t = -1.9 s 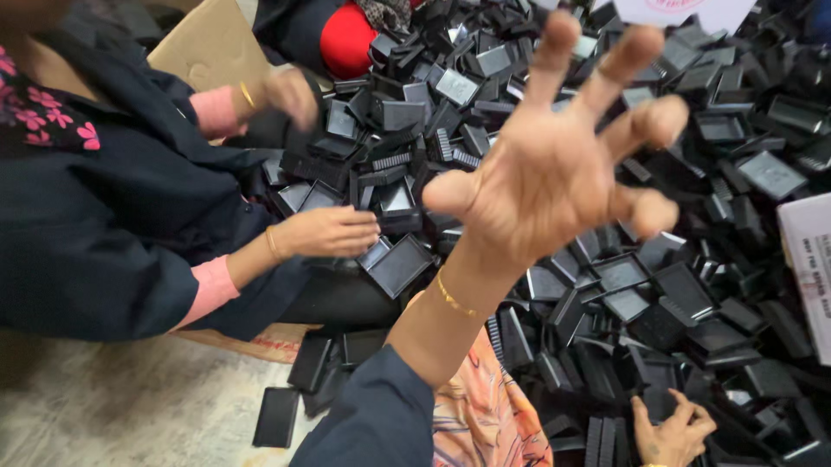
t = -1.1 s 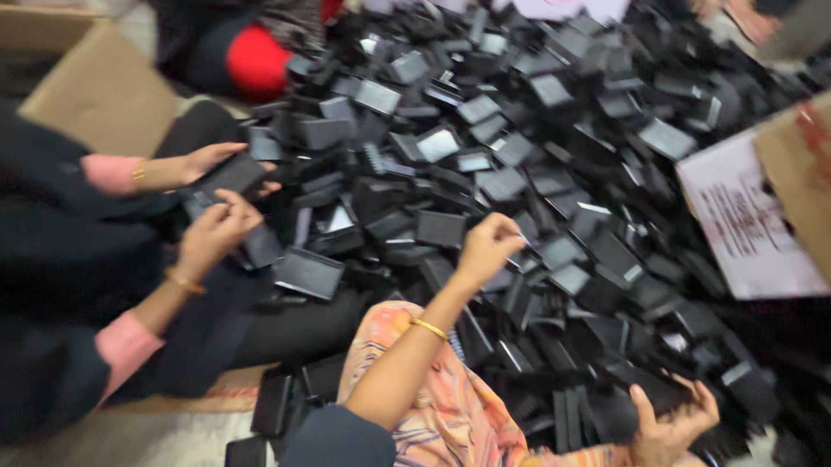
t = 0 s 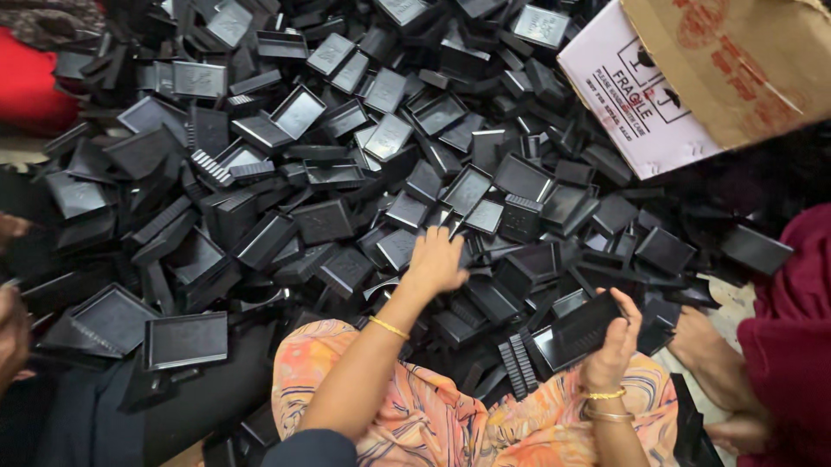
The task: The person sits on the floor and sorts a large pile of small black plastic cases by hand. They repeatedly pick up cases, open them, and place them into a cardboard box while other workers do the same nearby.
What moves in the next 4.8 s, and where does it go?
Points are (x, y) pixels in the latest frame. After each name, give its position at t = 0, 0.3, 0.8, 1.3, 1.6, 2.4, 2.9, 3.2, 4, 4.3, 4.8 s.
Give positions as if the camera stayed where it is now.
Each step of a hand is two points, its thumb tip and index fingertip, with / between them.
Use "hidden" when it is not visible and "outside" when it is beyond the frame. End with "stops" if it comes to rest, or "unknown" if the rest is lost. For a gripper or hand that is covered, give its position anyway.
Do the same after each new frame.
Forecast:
black plastic case: (582, 330) (568, 325) (539, 340) (519, 313) (507, 314) (488, 296) (531, 275) (540, 273) (559, 314) (569, 334) (535, 377)
black plastic case half: hidden (451, 278) (516, 331) (507, 311) (508, 310) hidden hidden hidden hidden hidden hidden
left hand: (464, 276)/(457, 240) (451, 279)/(459, 251) (516, 326)/(522, 303) (527, 337)/(505, 279) (529, 341)/(514, 275) (491, 327)/(477, 287) (526, 309)/(534, 288) (492, 349)/(415, 330) outside/(335, 236) (555, 376)/(572, 353) (511, 419)/(521, 374)
right hand: (622, 320)/(615, 293) (598, 316)/(598, 289) (589, 325)/(550, 287) (568, 333)/(559, 283) (560, 328)/(550, 271) (557, 230)/(550, 212) (559, 242)/(556, 234) (562, 254)/(559, 249) (566, 277)/(558, 276) (579, 293)/(567, 293) (575, 338)/(558, 341)

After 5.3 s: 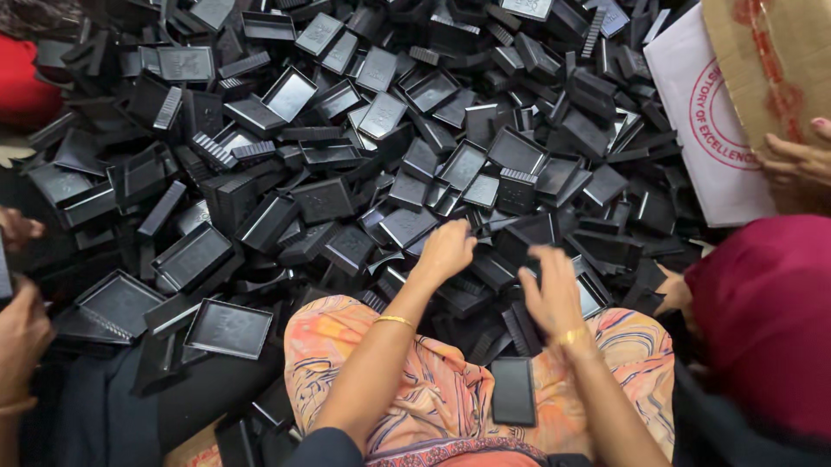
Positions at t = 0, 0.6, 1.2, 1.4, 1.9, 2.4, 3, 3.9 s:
black plastic case: hidden (495, 264) (550, 247) (562, 282) (542, 282) (546, 283) (474, 257) (544, 463)
black plastic case with ribbed edge: hidden hidden hidden hidden hidden hidden (521, 321) (491, 314)
left hand: (474, 240)/(468, 227) (478, 259)/(472, 242) (506, 259)/(509, 231) (514, 313)/(535, 276) (495, 313)/(514, 277) (508, 334)/(525, 285) (439, 269)/(441, 249) (484, 340)/(483, 332)
right hand: (523, 274)/(533, 253) (489, 288)/(487, 245) (568, 280)/(575, 247) (560, 292)/(568, 243) (554, 315)/(581, 242) (559, 300)/(584, 239) (505, 387)/(520, 335) (492, 325)/(501, 299)

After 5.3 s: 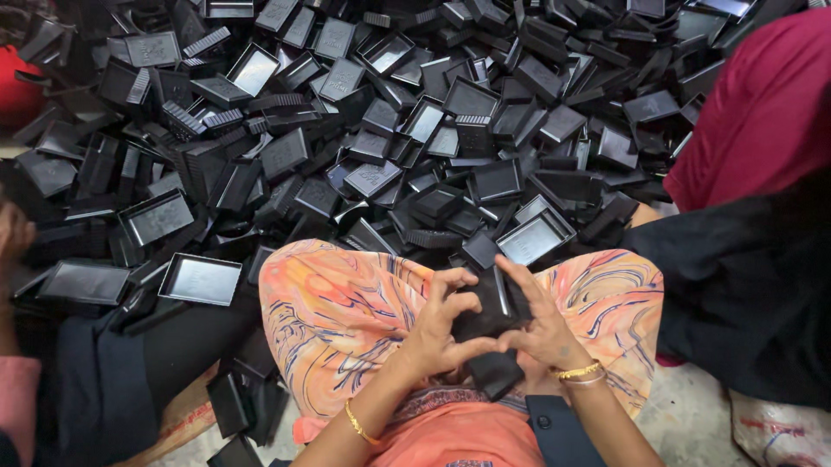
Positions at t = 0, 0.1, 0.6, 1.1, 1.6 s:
black plastic case with ribbed edge: (488, 305) (487, 301) (489, 290) (451, 337) (475, 346)
left hand: (496, 349)/(478, 304) (502, 350)/(484, 298) (464, 313)/(459, 284) (419, 317)/(424, 307) (469, 334)/(451, 315)
right hand: (489, 349)/(501, 262) (489, 340)/(503, 264) (511, 300)/(513, 276) (478, 381)/(484, 318) (479, 337)/(471, 293)

